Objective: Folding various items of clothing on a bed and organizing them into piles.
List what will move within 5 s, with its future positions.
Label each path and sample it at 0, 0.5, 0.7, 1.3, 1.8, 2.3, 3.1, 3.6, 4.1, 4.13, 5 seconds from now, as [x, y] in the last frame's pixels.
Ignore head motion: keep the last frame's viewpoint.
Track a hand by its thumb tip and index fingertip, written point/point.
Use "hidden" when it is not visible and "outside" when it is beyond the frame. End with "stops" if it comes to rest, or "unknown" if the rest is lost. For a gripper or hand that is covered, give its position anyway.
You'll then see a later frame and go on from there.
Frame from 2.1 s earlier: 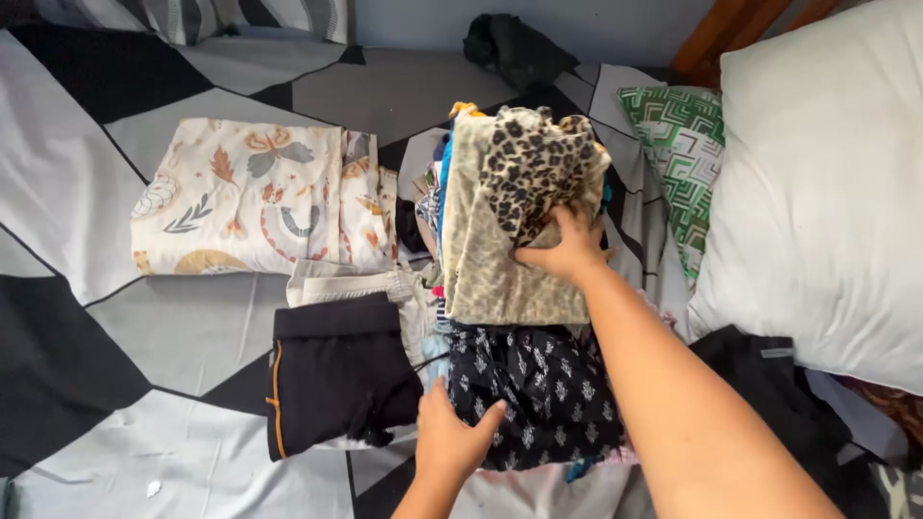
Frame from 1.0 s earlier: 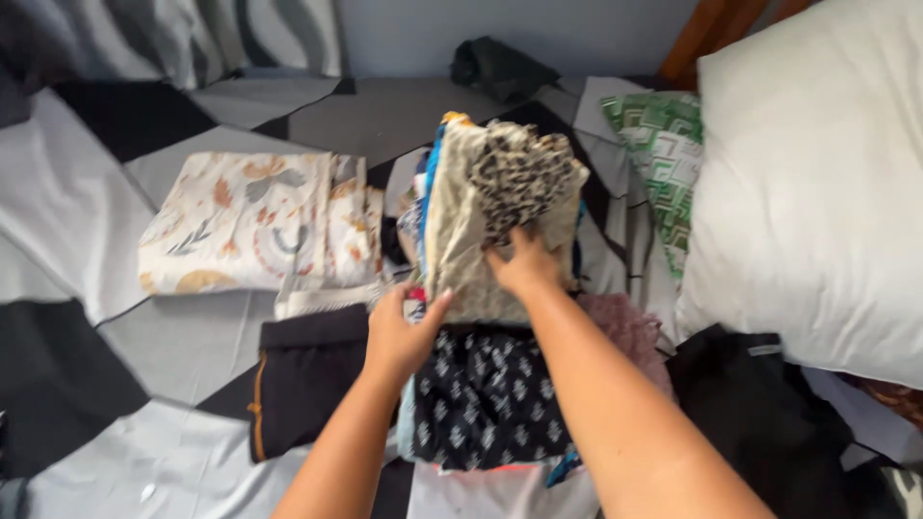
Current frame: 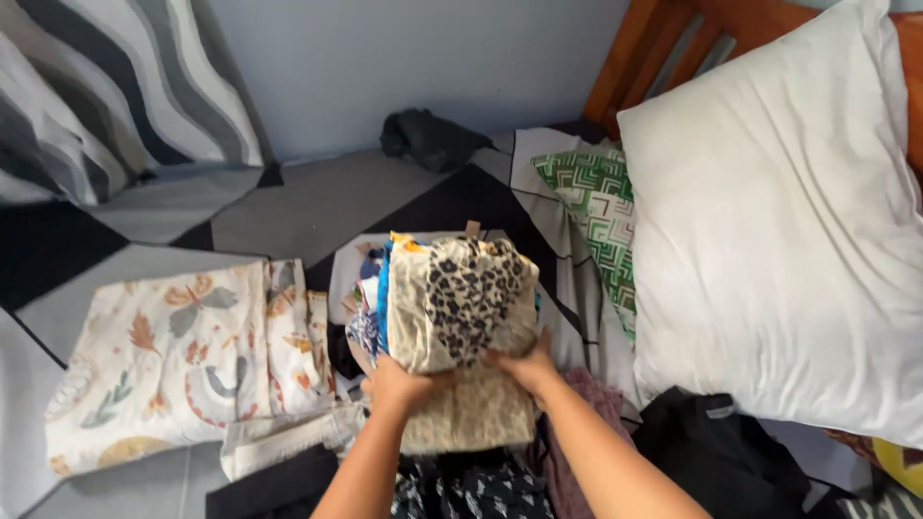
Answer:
bundle of folded clothes with leopard-print top: [461, 339] [440, 340] [423, 332] [350, 326] [406, 284] [613, 187] [554, 287] [604, 265] stops
left hand: [455, 374]/[372, 349] [417, 355]/[409, 355] [397, 349]/[398, 350] [303, 351]/[326, 355] [270, 289]/[310, 293] [475, 374]/[451, 303] [482, 316]/[455, 243] [479, 326]/[451, 249] outside/[477, 476] outside/[483, 511] unknown
right hand: [486, 348]/[555, 311] [469, 338]/[480, 336] [452, 340]/[459, 328] [370, 382]/[430, 305] [461, 251]/[431, 250] [647, 180]/[602, 170] [593, 304]/[609, 312] [576, 366]/[610, 339] outside outside outside

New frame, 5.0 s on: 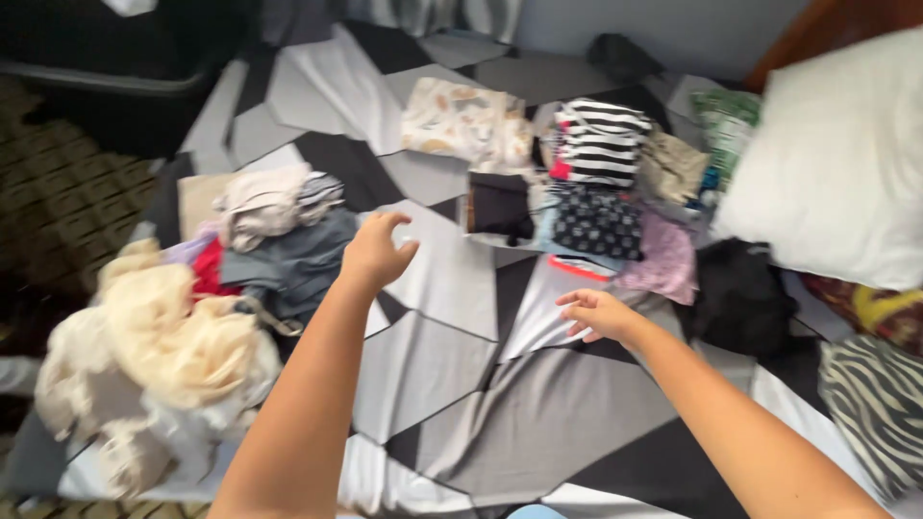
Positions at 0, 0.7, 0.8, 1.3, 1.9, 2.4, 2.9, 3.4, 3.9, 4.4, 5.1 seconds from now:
gray jacket with red panels: [293, 265] [293, 265] [293, 265] [293, 265] [293, 265] [293, 265] [293, 265] [293, 265] [294, 211] [202, 117] [392, 205]
cream drawstring garment: [180, 339] [180, 339] [180, 339] [180, 339] [156, 278] [169, 281] [167, 308] stops
left hand: [415, 245]/[407, 222] [237, 279]/[228, 258] [233, 276]/[225, 259] [252, 284]/[250, 258] [275, 316]/[276, 286] [259, 323]/[259, 315] [296, 273]/[285, 251] [322, 257]/[316, 220] [312, 259]/[309, 250] [321, 138]/[318, 146] outside/[522, 7]
right hand: [563, 312]/[554, 304] [356, 308]/[357, 298] [357, 309]/[357, 297] [351, 295]/[350, 285] [349, 305]/[350, 294] [363, 307]/[365, 298] [368, 305]/[370, 296] [392, 302]/[392, 292] [412, 314]/[412, 306] [391, 270]/[409, 245] [490, 242]/[498, 201]

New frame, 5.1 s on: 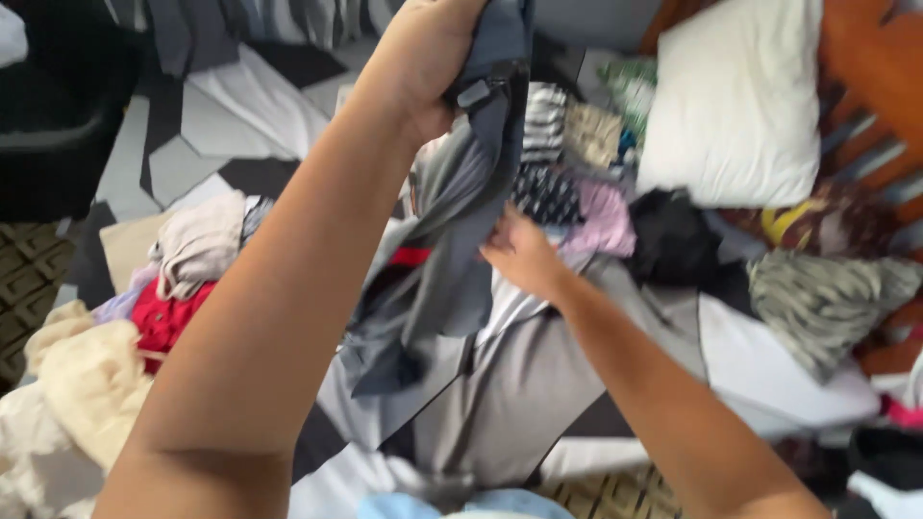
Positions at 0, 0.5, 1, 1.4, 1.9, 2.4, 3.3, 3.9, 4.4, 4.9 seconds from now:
gray jacket with red panels: [447, 231] [578, 276] [654, 273] [589, 213] [642, 86] [503, 298] [475, 297] [509, 263] [551, 205] [568, 256]
left hand: outside/[500, 8] [561, 145]/[527, 120] [657, 169]/[647, 109] outside outside [402, 350]/[424, 337] [436, 257]/[430, 235] [438, 226]/[441, 228] [390, 175]/[391, 157] [400, 140]/[397, 146]
right hand: [480, 245]/[478, 203] [624, 208]/[610, 193] [690, 101]/[688, 77] [694, 224]/[711, 213] outside [645, 394]/[635, 362] [538, 293]/[564, 267] [592, 228]/[594, 228] [750, 186]/[739, 180] [775, 220]/[772, 227]

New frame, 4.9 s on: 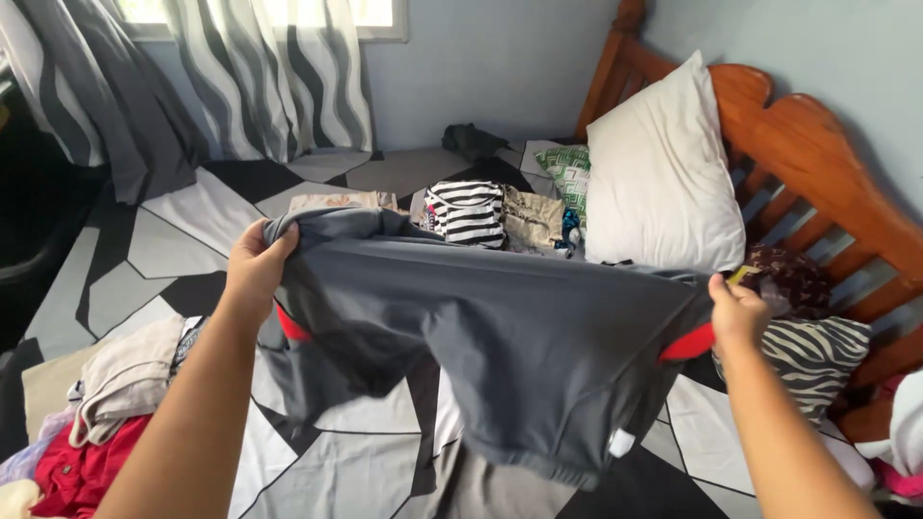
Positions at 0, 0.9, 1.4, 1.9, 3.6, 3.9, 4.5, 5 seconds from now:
gray jacket with red panels: [490, 332] [489, 301] [490, 320] [477, 284] [442, 387] [447, 387] [444, 342] [426, 311]
left hand: [293, 225]/[292, 232] [57, 182]/[123, 176] [447, 9]/[507, 64] [461, 286]/[439, 197] [415, 398]/[370, 395] [418, 391]/[393, 403] [424, 358]/[446, 362] [351, 321]/[375, 321]
right hand: [712, 272]/[712, 279] [907, 243]/[902, 221] [618, 117]/[597, 61] [501, 155]/[512, 157] [480, 391]/[517, 379] [477, 394]/[508, 387] unknown

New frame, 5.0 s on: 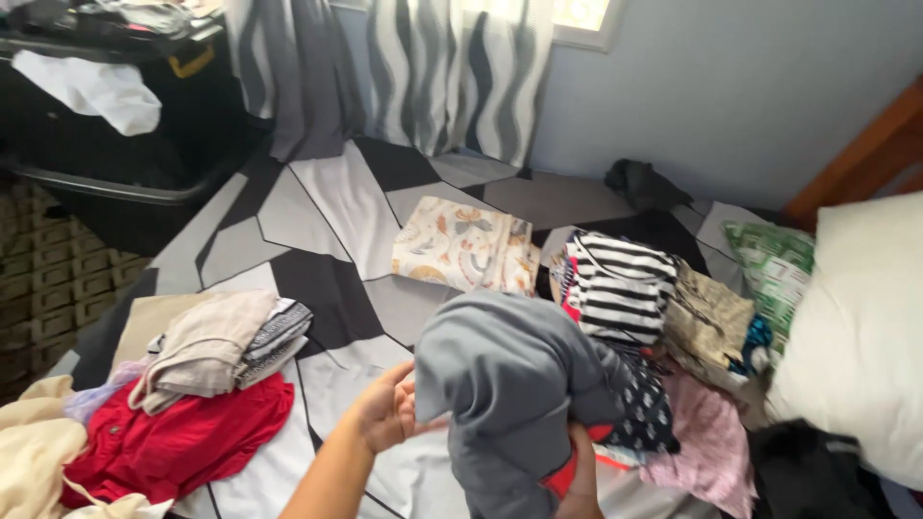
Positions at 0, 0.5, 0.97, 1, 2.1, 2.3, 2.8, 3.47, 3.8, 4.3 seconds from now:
gray jacket with red panels: [512, 396] [444, 393] [415, 299] [415, 294] hidden hidden hidden hidden hidden hidden
beige tank top: [206, 346] [206, 346] [206, 346] [206, 346] [255, 263] [264, 310] outside hidden outside outside
left hand: [410, 361]/[440, 371] [403, 364]/[422, 376] [367, 282]/[364, 289] [366, 287]/[363, 292] [238, 250]/[262, 246] [288, 268]/[331, 272] outside outside outside [750, 500]/[709, 491]
right hand: [565, 475]/[553, 448] [495, 458]/[481, 446] [469, 337]/[461, 333] [468, 332]/[458, 326] [316, 315]/[350, 278] [375, 361]/[407, 294] outside outside [748, 514]/[727, 500] outside

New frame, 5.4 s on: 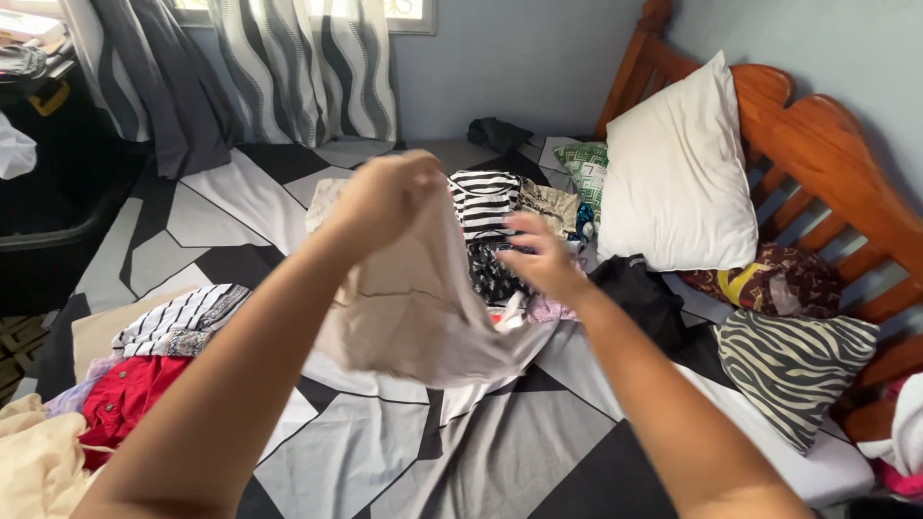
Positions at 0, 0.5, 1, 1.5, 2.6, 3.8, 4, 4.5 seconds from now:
beige tank top: [411, 296] [435, 284] [462, 286] [489, 313] [459, 356] [450, 354] stops
left hand: [430, 182]/[434, 169] [402, 179]/[404, 165] [339, 230]/[331, 231] [358, 297]/[354, 284] [376, 315]/[382, 307] [344, 369]/[366, 354] [310, 369]/[333, 356] [396, 362]/[399, 359]
right hand: [506, 258]/[510, 224] [502, 287]/[499, 281] [595, 260]/[594, 242] [649, 235]/[646, 233] [554, 328]/[554, 327] [537, 400]/[527, 388] [539, 405]/[532, 398] [546, 383]/[536, 378]

